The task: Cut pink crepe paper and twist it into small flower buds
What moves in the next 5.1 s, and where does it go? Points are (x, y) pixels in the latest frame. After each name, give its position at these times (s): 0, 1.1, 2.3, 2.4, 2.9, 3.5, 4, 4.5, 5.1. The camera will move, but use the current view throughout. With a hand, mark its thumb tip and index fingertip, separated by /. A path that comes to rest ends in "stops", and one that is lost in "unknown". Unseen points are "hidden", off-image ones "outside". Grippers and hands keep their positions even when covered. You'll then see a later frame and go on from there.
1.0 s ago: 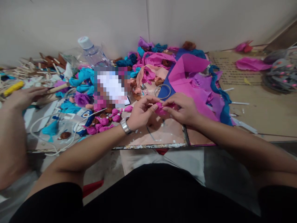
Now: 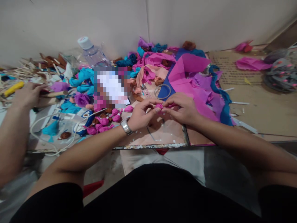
left hand: (161, 109)/(163, 104) (162, 110)/(160, 105) (160, 109)/(161, 104) (160, 109)/(161, 105) (160, 110)/(163, 106) (161, 111)/(164, 105) (161, 111)/(163, 108) (160, 112)/(161, 98) (156, 102)/(152, 103)
right hand: (161, 111)/(164, 108) (162, 108)/(164, 110) (161, 109)/(163, 110) (161, 109)/(163, 110) (161, 110)/(164, 111) (162, 109)/(165, 109) (161, 110)/(165, 110) (161, 113)/(155, 106) (166, 105)/(164, 100)

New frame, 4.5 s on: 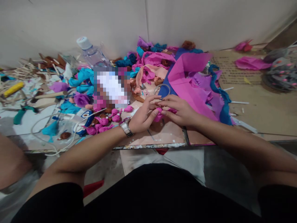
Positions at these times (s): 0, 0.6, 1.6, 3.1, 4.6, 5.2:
pink crepe paper bud: (160, 113) (161, 104) (163, 99) (162, 107) (159, 109) (160, 109)
left hand: (159, 112)/(161, 98) (156, 102)/(151, 103) (159, 103)/(155, 103) (158, 107)/(155, 100) (162, 110)/(158, 105) (162, 111)/(162, 105)
right hand: (161, 113)/(155, 106) (165, 105)/(164, 100) (165, 103)/(167, 98) (161, 110)/(160, 105) (161, 109)/(164, 110) (162, 108)/(164, 109)

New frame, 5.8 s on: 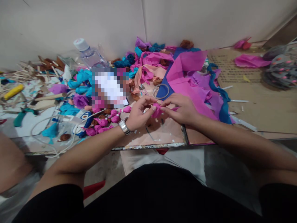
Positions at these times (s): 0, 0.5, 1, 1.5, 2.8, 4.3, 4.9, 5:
left hand: (158, 108)/(156, 102) (157, 109)/(159, 103) (160, 111)/(160, 101) (159, 111)/(162, 98) (161, 114)/(160, 97) (158, 107)/(159, 102) (160, 112)/(163, 102) (160, 110)/(162, 101)
right hand: (160, 109)/(161, 108) (161, 109)/(162, 110) (159, 111)/(161, 110) (159, 110)/(162, 109) (158, 115)/(157, 108) (161, 108)/(162, 108) (159, 111)/(164, 108) (158, 111)/(163, 108)

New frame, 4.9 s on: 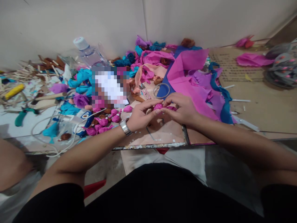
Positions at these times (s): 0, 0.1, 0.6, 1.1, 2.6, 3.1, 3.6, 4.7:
left hand: (161, 111)/(163, 102) (160, 110)/(162, 101) (159, 107)/(157, 102) (161, 110)/(162, 103) (160, 109)/(158, 102) (159, 107)/(157, 99) (159, 107)/(160, 102) (158, 105)/(157, 102)

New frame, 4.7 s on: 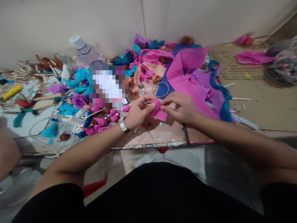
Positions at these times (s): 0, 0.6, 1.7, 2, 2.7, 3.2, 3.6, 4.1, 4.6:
left hand: (157, 104)/(156, 101) (160, 108)/(159, 101) (159, 107)/(158, 102) (160, 108)/(159, 103) (158, 104)/(158, 102) (158, 106)/(160, 103) (160, 108)/(162, 105) (162, 111)/(162, 109) (150, 99)/(152, 100)
right hand: (160, 108)/(161, 107) (160, 107)/(162, 108) (159, 109)/(162, 110) (159, 110)/(162, 112) (160, 110)/(162, 110) (160, 110)/(162, 109) (159, 112)/(163, 110) (159, 114)/(154, 108) (161, 105)/(162, 98)

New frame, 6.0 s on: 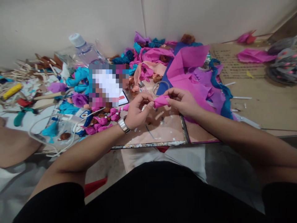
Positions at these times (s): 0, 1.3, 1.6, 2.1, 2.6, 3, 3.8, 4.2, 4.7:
pink crepe paper bud: (161, 101) (161, 110) (163, 108) (163, 108) (161, 109) (163, 111) (163, 107) stops
left hand: (157, 104)/(154, 103) (161, 111)/(162, 102) (161, 111)/(160, 106) (163, 115)/(165, 108) (158, 106)/(159, 113) (162, 109)/(164, 109) (162, 108)/(155, 109) (162, 109)/(157, 104) (165, 113)/(155, 110)
right hand: (162, 101)/(163, 97) (159, 113)/(163, 106) (160, 116)/(159, 103) (160, 112)/(161, 103) (159, 112)/(157, 106) (159, 115)/(155, 107) (159, 110)/(157, 103) stops

